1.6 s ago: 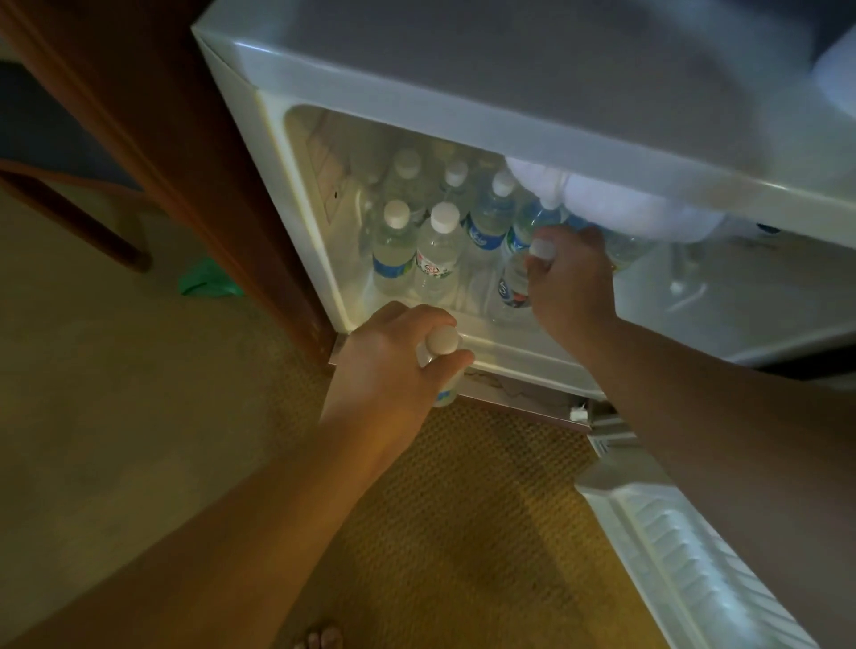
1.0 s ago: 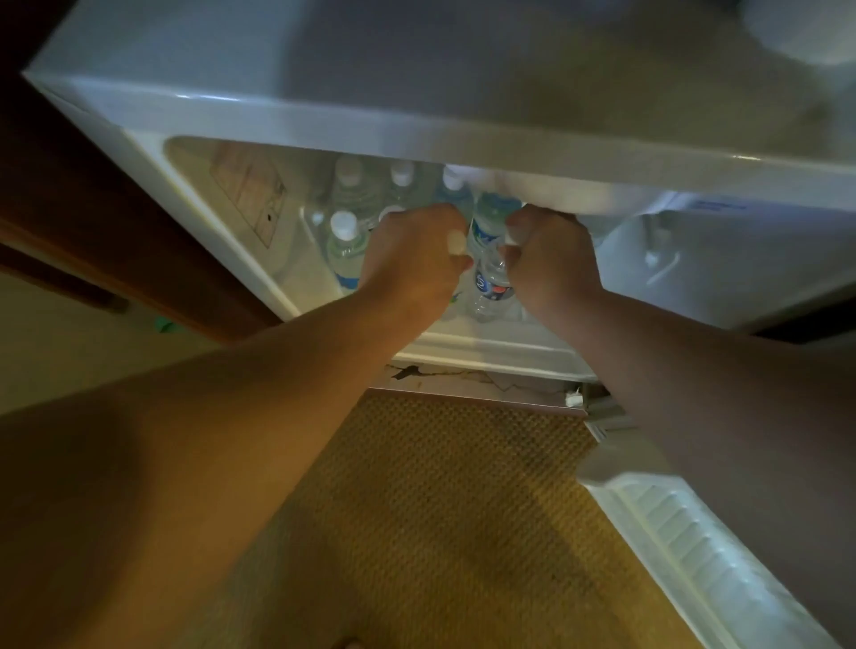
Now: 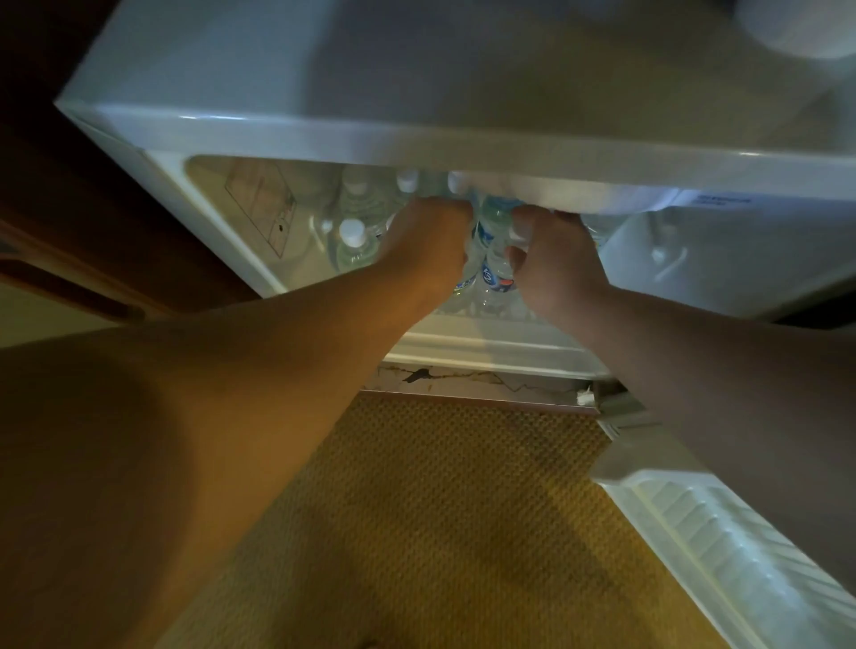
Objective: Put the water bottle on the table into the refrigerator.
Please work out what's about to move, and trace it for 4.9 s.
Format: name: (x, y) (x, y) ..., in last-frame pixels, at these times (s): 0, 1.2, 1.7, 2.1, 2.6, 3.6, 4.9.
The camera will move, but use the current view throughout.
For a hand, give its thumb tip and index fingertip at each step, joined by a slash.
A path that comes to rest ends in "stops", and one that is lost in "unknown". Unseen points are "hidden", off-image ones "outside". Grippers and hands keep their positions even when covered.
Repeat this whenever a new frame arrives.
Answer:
water bottle with white label: hidden hidden hidden hidden hidden (457, 468) (545, 340)
water bottle with blue-green label: hidden hidden hidden hidden hidden (586, 299) (627, 268)

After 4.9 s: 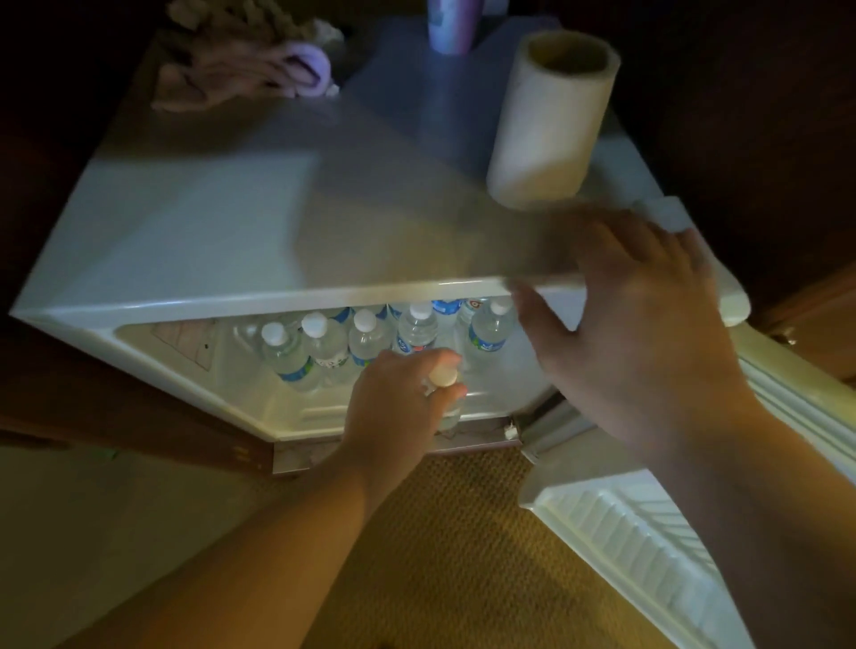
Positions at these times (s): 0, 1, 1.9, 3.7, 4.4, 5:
water bottle with white label: (443, 397) (465, 340) hidden hidden (459, 340) (459, 340)
water bottle with blue label: hidden hidden hidden hidden outside (569, 648)
water bottle with blue label: hidden hidden hidden hidden outside (705, 618)
left hand: (466, 387)/(460, 357) (466, 318)/(473, 321) unknown
right hand: (526, 292)/(557, 234) (548, 355)/(571, 225) unknown

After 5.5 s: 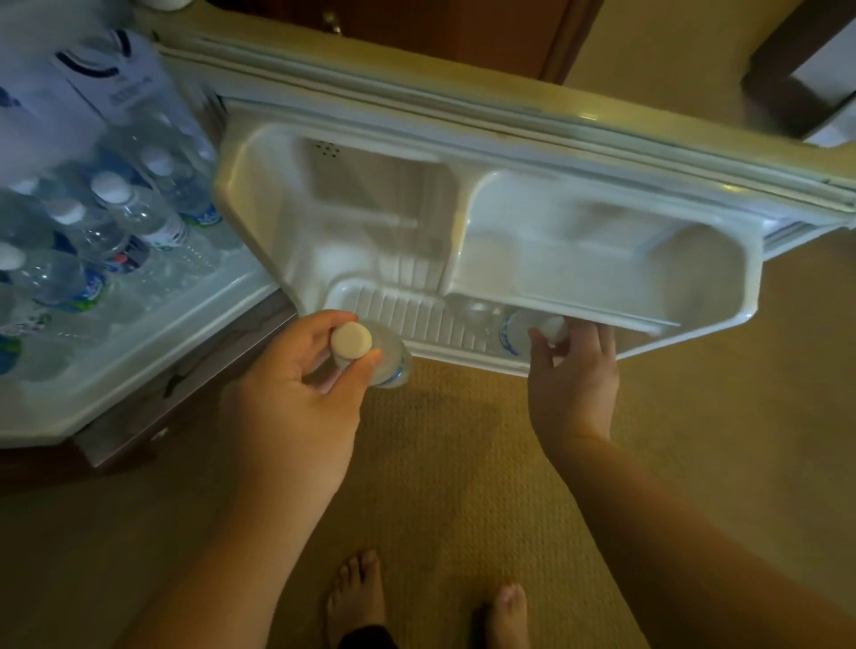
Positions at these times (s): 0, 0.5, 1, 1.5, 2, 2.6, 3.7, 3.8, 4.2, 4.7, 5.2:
water bottle with blue label: (376, 355) (389, 288) (425, 303) (433, 300) (473, 297) (483, 311) hidden hidden hidden hidden (469, 312)
water bottle with blue label: (531, 333) (542, 318) (538, 320) (535, 314) (539, 307) (542, 315) hidden hidden hidden hidden (525, 321)
left hand: (381, 360)/(360, 323) (395, 266)/(369, 235) (435, 288)/(421, 264) (467, 297)/(432, 272) (497, 311)/(464, 279) (495, 344)/(435, 299) unknown
right hand: (540, 334)/(554, 342) (561, 303)/(570, 303) (552, 325)/(587, 302) (531, 344)/(567, 316) (523, 317)/(574, 293) (522, 321)/(564, 293) unknown

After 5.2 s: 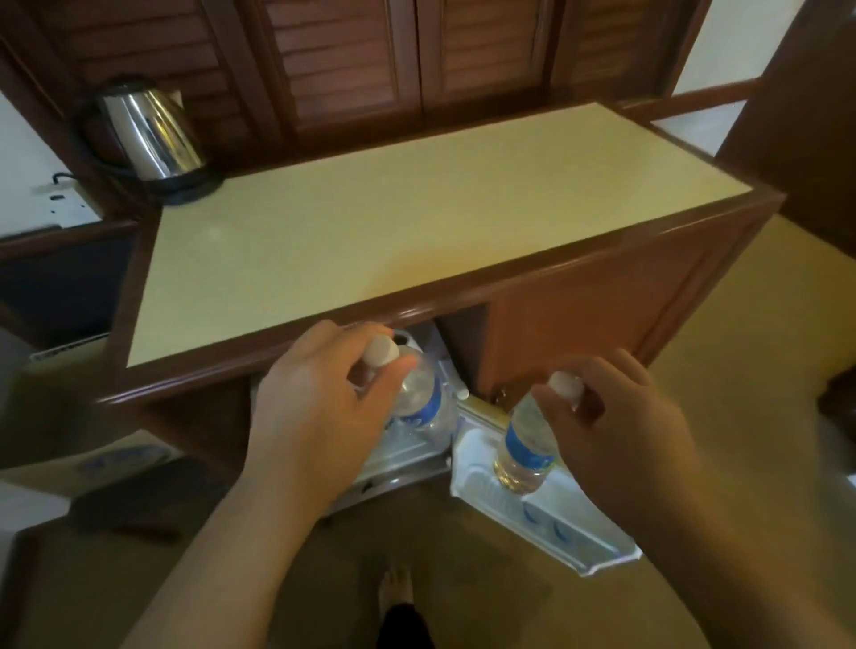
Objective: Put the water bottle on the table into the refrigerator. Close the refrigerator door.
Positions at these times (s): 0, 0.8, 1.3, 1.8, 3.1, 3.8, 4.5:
water bottle with blue label: (417, 396) (438, 508) (450, 502) (462, 486) (479, 466) (456, 478) hidden
water bottle with blue label: (532, 439) (487, 508) (491, 495) (495, 488) stops
mini refrigerator door: (548, 502) (548, 502) (548, 502) (548, 502) (554, 482) (521, 519) (427, 521)
left hand: (403, 359)/(395, 342) (442, 515)/(439, 506) (452, 509)/(451, 497) (466, 493)/(465, 483) (477, 481)/(488, 466) (415, 500)/(406, 483) (325, 462)/(306, 440)
right hand: (543, 392)/(545, 373) (486, 520)/(492, 505) (492, 511)/(491, 493) (496, 497)/(500, 464) (535, 441)/(546, 431) (513, 476)/(531, 456) (433, 515)/(442, 475)

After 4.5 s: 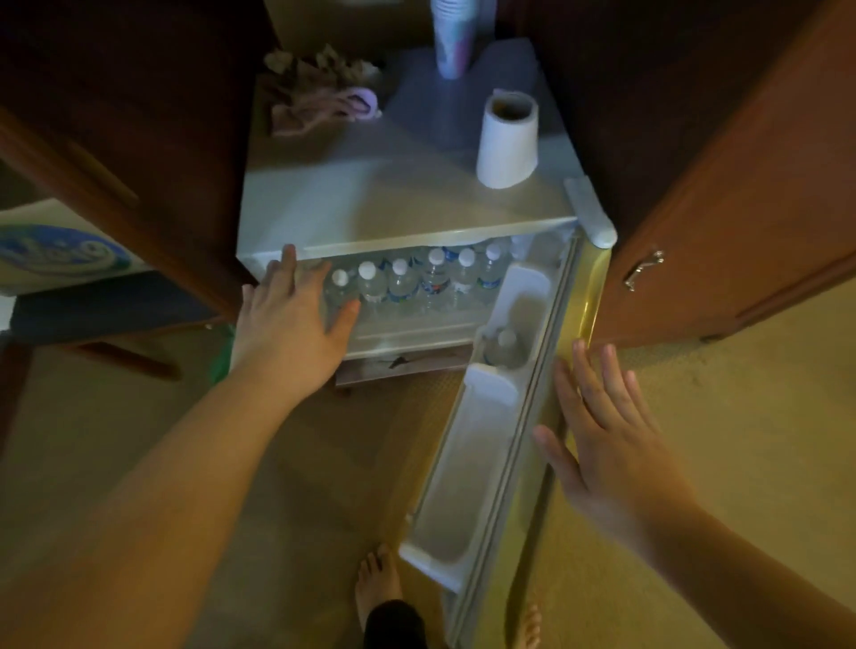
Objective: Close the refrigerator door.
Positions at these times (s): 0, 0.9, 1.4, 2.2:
mini refrigerator door: (515, 428) (432, 307) (414, 289) (413, 292)
left hand: (356, 297)/(325, 257) (312, 258)/(297, 244) (337, 288)/(281, 232) (334, 274)/(273, 229)
right hand: (542, 425)/(562, 361) (390, 282)/(404, 234) (384, 254)/(406, 211) (391, 263)/(405, 211)

